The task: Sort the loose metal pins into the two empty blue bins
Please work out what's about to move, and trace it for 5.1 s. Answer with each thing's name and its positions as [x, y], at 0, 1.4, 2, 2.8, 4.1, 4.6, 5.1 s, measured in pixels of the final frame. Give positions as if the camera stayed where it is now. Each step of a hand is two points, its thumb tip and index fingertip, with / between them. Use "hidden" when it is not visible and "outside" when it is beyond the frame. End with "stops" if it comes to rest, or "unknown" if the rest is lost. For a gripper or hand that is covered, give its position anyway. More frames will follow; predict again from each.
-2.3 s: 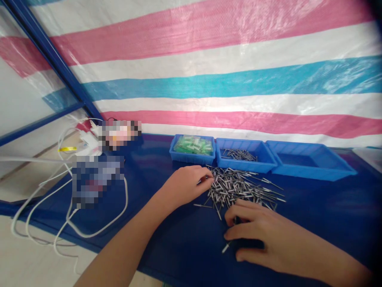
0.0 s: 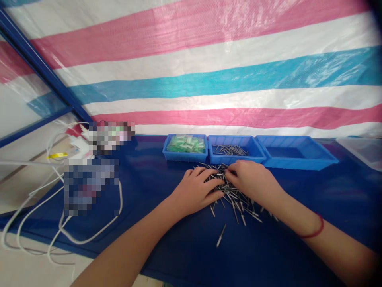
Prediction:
left hand: [224, 196]/[224, 184] [225, 186]/[226, 187] [228, 186]/[225, 186] [217, 175]/[216, 167] [254, 172]/[252, 170] [258, 175]/[254, 176] [245, 174]/[243, 174]
right hand: [229, 170]/[233, 179] [230, 184]/[227, 182] [230, 184]/[225, 181] unknown

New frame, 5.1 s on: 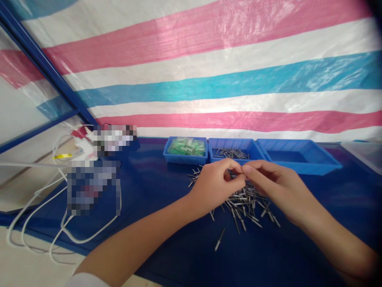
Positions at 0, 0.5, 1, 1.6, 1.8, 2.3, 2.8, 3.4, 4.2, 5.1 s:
pile of metal pins: [239, 199] [239, 199] [239, 199] [239, 199] [239, 199] [235, 191] [220, 186] [216, 188] [234, 190] [226, 188]
metal rivet pin: [242, 171] [232, 177] [231, 175] [240, 148] hidden hidden hidden hidden hidden hidden
left hand: [244, 177]/[242, 177] [236, 182]/[237, 184] [230, 180]/[224, 179] [217, 165]/[216, 166] [214, 172]/[215, 174] [221, 188]/[225, 187] [192, 177]/[197, 177] [194, 185]/[196, 182] [199, 187]/[195, 186] [190, 186]/[196, 175]
right hand: [244, 170]/[240, 173] [234, 181]/[232, 178] [234, 183]/[229, 179] [247, 150]/[243, 156] [249, 154]/[243, 159] [249, 176]/[240, 176] [230, 191]/[225, 186] [228, 192]/[223, 191] [278, 187]/[275, 185] [250, 189]/[242, 187]

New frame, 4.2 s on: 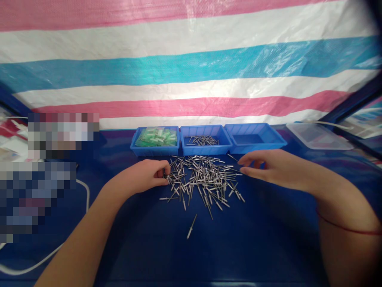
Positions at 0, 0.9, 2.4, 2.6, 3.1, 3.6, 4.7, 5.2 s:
pile of metal pins: [203, 179] [196, 178] [199, 178] [204, 178] [200, 178] [193, 181] [194, 186] [194, 186]
left hand: [169, 181]/[166, 180] [160, 181]/[167, 168] [162, 195]/[164, 168] [179, 234]/[177, 179] [200, 222]/[194, 169] [205, 210]/[200, 174] [200, 190]/[195, 169] [194, 179]/[192, 167]
right hand: [240, 170]/[238, 168] [217, 175]/[210, 175] [220, 179]/[213, 164] [231, 197]/[224, 162] [212, 215]/[207, 170] [203, 188]/[200, 165] [202, 172]/[197, 169] [203, 172]/[198, 169]

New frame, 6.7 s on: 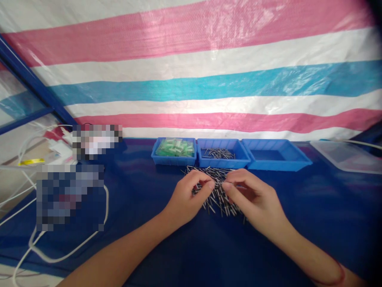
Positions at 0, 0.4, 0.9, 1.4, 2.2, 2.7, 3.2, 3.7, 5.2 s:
metal rivet pin: [224, 183] [266, 147] [253, 154] [253, 154] [253, 154] [253, 154] [253, 154] [253, 154] hidden
metal rivet pin: hidden hidden hidden [219, 183] [218, 177] [247, 168] [277, 158] stops
metal rivet pin: hidden hidden hidden hidden hidden hidden [206, 173] [221, 184] hidden
left hand: [213, 184]/[214, 186] [200, 181]/[206, 179] [214, 185]/[211, 185] [218, 187]/[224, 185] [217, 185]/[218, 181] [211, 190]/[209, 185] [210, 181]/[210, 183] [221, 191]/[221, 188] [216, 196]/[212, 195]
right hand: [227, 186]/[226, 188] [266, 148]/[264, 143] [238, 171]/[235, 167] [223, 184]/[222, 184] [231, 182]/[227, 181] [276, 146]/[268, 150] [228, 182]/[226, 177] [226, 185]/[223, 183] unknown

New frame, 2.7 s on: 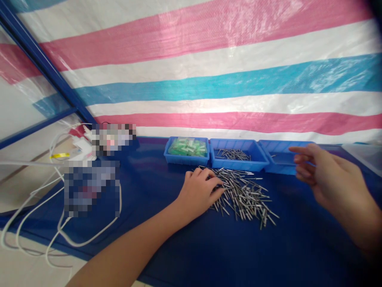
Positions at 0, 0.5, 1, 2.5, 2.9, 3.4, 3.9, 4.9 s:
metal rivet pin: [267, 169] [302, 160] stops
metal rivet pin: hidden [221, 172] [237, 185] hidden [277, 158] stops
left hand: [225, 191]/[222, 186] [224, 181]/[223, 183] [236, 192]/[236, 189] [229, 197]/[226, 196] [223, 193]/[225, 190] [220, 189]/[215, 189] [235, 191]/[234, 188] [235, 191]/[229, 179]
right hand: [300, 147]/[291, 152] [244, 183]/[241, 178] [242, 186]/[238, 184] unknown

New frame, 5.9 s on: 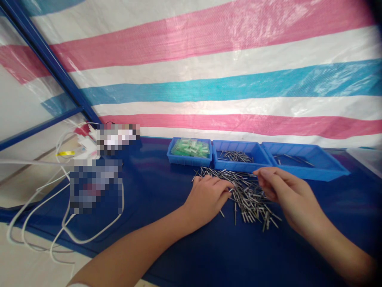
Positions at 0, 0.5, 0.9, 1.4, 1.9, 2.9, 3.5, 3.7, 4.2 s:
metal rivet pin: [272, 164] [291, 158] [291, 158] [291, 158] hidden hidden hidden hidden hidden
metal rivet pin: hidden [236, 183] [236, 187] [237, 185] [267, 162] hidden hidden hidden hidden
metal rivet pin: hidden hidden hidden hidden hidden [237, 187] [237, 189] [232, 185] [286, 159]
left hand: [232, 194]/[233, 190] [240, 193]/[238, 184] [235, 186]/[233, 186] [234, 185]/[235, 184] [242, 202]/[237, 189] [242, 195]/[238, 192] [241, 195]/[239, 192] [239, 192]/[234, 183] [240, 213]/[232, 202]
right hand: [259, 172]/[255, 177] [241, 190]/[237, 188] [238, 192]/[233, 191] [239, 192]/[237, 191] [279, 167]/[279, 167] [240, 192]/[236, 190] [243, 193]/[236, 188] [244, 191]/[239, 190] [300, 153]/[289, 156]

